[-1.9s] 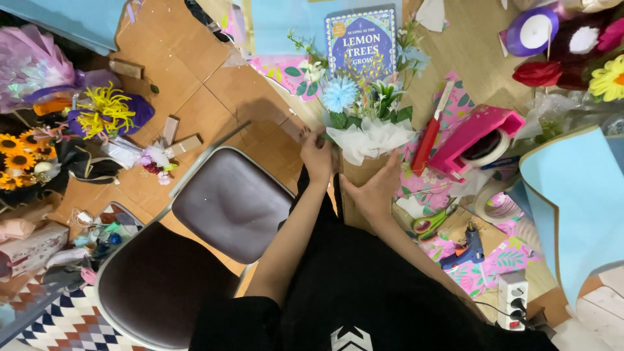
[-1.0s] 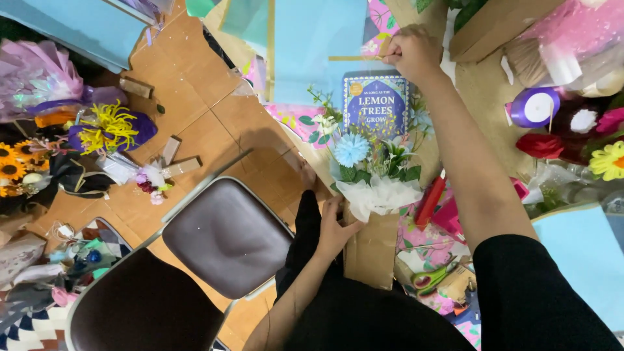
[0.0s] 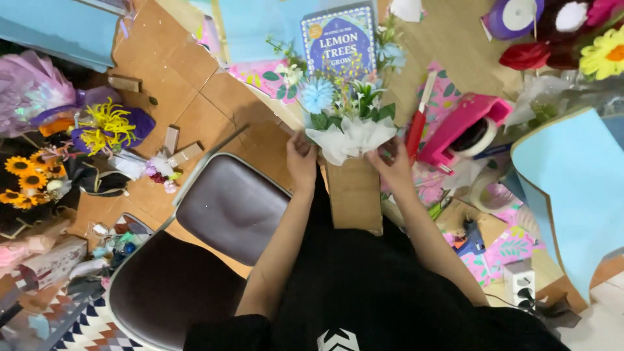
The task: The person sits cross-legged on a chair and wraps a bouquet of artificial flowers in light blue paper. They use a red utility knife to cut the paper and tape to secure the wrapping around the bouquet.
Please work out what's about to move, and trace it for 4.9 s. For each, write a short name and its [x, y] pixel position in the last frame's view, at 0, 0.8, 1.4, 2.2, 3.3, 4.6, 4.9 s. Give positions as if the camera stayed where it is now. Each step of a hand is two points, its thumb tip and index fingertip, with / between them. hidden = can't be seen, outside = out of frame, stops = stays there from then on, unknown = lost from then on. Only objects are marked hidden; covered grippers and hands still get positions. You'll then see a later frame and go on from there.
light blue wrapping paper sheet: [291, 24] [306, 16] [316, 19] [290, 22] [283, 22] [285, 34] [286, 35]
left hand: [313, 142]/[297, 133] [320, 144]/[312, 141] [361, 161]/[324, 138] [342, 160]/[306, 138] [334, 160]/[312, 139] [310, 141]/[309, 143] [308, 141]/[310, 141]
right hand: [366, 152]/[386, 137] [356, 153]/[376, 135] [360, 148]/[379, 128] [363, 139]/[383, 121] [350, 157]/[368, 127] [371, 135]/[374, 134] [375, 137]/[377, 136]

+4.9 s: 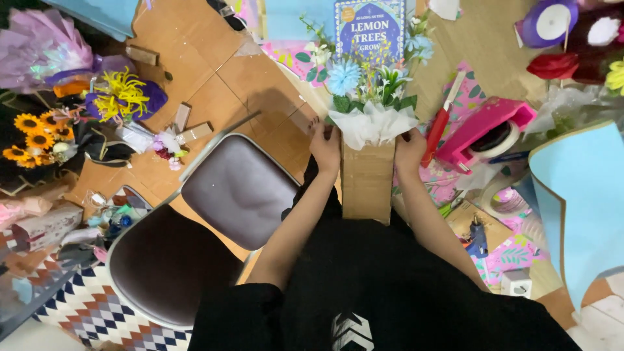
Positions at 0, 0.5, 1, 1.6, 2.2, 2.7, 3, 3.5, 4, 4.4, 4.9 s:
light blue wrapping paper sheet: [327, 18] [329, 20] [326, 21] [323, 15] [325, 15] [327, 17] [329, 12] outside stops
left hand: [334, 125]/[335, 126] [333, 129]/[336, 122] [355, 144]/[339, 123] [356, 142]/[335, 123] [356, 141]/[341, 129] [356, 138]/[339, 130] [356, 133]/[338, 128] [361, 130]/[336, 119] [362, 132]/[338, 121] [359, 131]/[337, 119] [359, 128]/[337, 113]
right hand: [397, 131]/[399, 130] [397, 129]/[396, 125] [386, 141]/[392, 122] [371, 142]/[386, 130] [375, 140]/[391, 124] [376, 141]/[398, 122] [371, 141]/[395, 126] [370, 138]/[393, 126] [369, 139]/[394, 122] [370, 138]/[389, 127] [372, 138]/[388, 127]

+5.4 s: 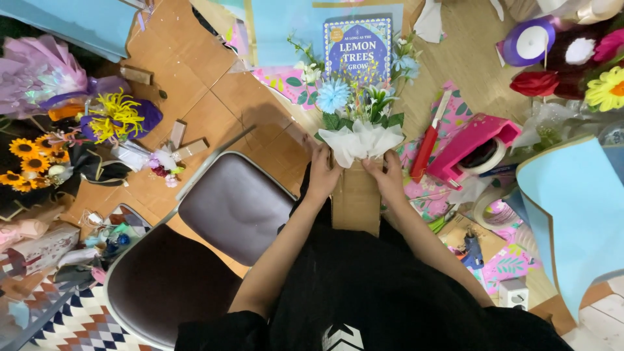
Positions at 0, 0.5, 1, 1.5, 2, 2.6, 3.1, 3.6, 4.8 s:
book and flower bouquet with cardboard base: [359, 123] [360, 124] [361, 127] [361, 127] [361, 126] [371, 111] [381, 113] [397, 99] [393, 95]
light blue wrapping paper sheet: [317, 27] [319, 28] [322, 30] [319, 32] [321, 30] [322, 20] [329, 76] [304, 100] [491, 125]
left hand: [348, 150]/[331, 132] [351, 152]/[323, 136] [355, 152]/[327, 135] [350, 154]/[323, 140] [350, 156]/[331, 139] [334, 132]/[321, 131] [330, 130]/[327, 128] [265, 140]/[263, 136] [374, 148]/[380, 119]
right hand: [362, 158]/[380, 146] [365, 159]/[382, 144] [365, 164]/[384, 146] [366, 162]/[380, 144] [364, 163]/[378, 143] [373, 153]/[408, 134] [357, 181]/[409, 139] [369, 165]/[421, 123] [441, 206]/[474, 210]

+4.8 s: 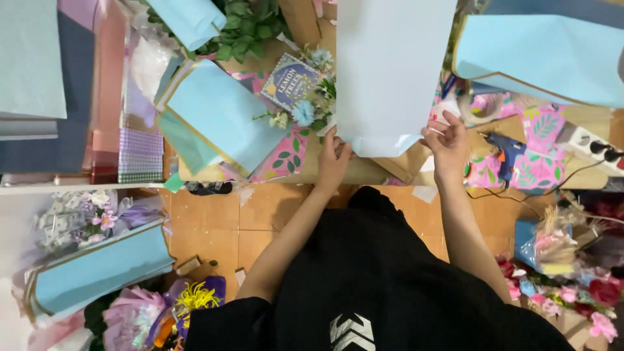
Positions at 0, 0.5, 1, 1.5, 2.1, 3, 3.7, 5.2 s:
light blue wrapping paper sheet: [392, 68] [373, 101] [375, 110] [373, 112] [373, 115] [371, 123] [370, 129] [396, 103]
left hand: [349, 142]/[337, 126] [352, 158]/[341, 141] [387, 158]/[398, 150] [390, 182]/[395, 147] [408, 153]/[416, 153] [419, 160]/[430, 147] [413, 158]/[422, 149] [431, 128]/[449, 116]
right hand: [425, 131]/[446, 114] [396, 163]/[403, 142] [397, 166]/[406, 153] [397, 164]/[406, 157] [406, 165]/[407, 162] [416, 163]/[421, 160] [412, 164]/[417, 163] [435, 148]/[441, 147]

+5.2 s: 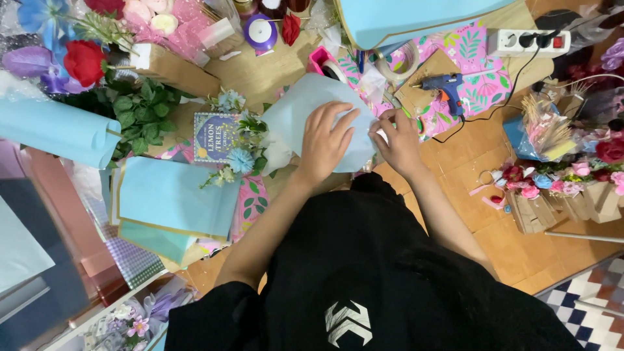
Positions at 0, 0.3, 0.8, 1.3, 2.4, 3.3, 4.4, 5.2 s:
light blue wrapping paper sheet: [310, 117] [334, 108] [345, 90] [337, 106] [318, 120] [312, 136] [310, 126] [307, 123]
left hand: [352, 127]/[358, 110] [317, 149]/[299, 131] [341, 142]/[340, 114] [341, 144]/[338, 116] [280, 131]/[249, 112] [324, 185]/[325, 159] [330, 172]/[328, 148] [334, 154]/[329, 142]
right hand: [372, 134]/[376, 131] [388, 124]/[391, 124] [383, 141]/[380, 137] [364, 150]/[366, 144] [386, 137]/[393, 112] [388, 155]/[390, 148] [374, 119]/[372, 112] [350, 101]/[347, 97]

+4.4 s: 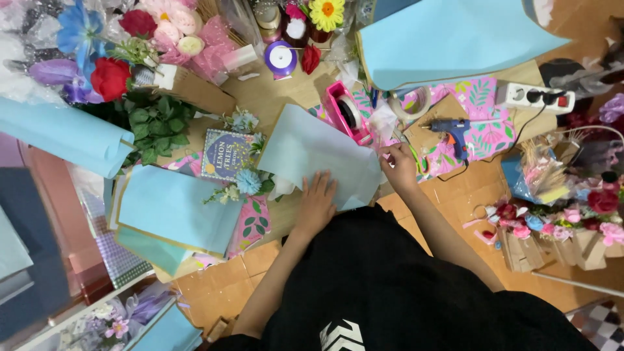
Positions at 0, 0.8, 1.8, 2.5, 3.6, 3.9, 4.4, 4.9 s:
book and flower bouquet with cardboard base: [256, 166] [256, 166] [256, 166] [256, 166] [290, 200] [314, 217] [309, 243] [309, 243]
light blue wrapping paper sheet: [320, 158] [317, 153] [319, 158] [327, 169] [308, 173] [297, 183] [322, 194] [329, 187]
red utility knife: hidden hidden hidden hidden [354, 172] [354, 172] [387, 181] [419, 191]
left hand: [334, 205]/[335, 182] [339, 186]/[337, 174] [351, 188]/[337, 177] [353, 215]/[345, 204] [294, 219]/[294, 216] [300, 226]/[301, 227] [321, 232]/[334, 229] [353, 233]/[337, 218]
right hand: [382, 158]/[381, 151] [362, 140]/[359, 136] [369, 155]/[369, 152] [411, 183]/[412, 181] [361, 223]/[381, 182] [372, 229]/[373, 188] [353, 184]/[349, 174] [423, 195]/[425, 179]

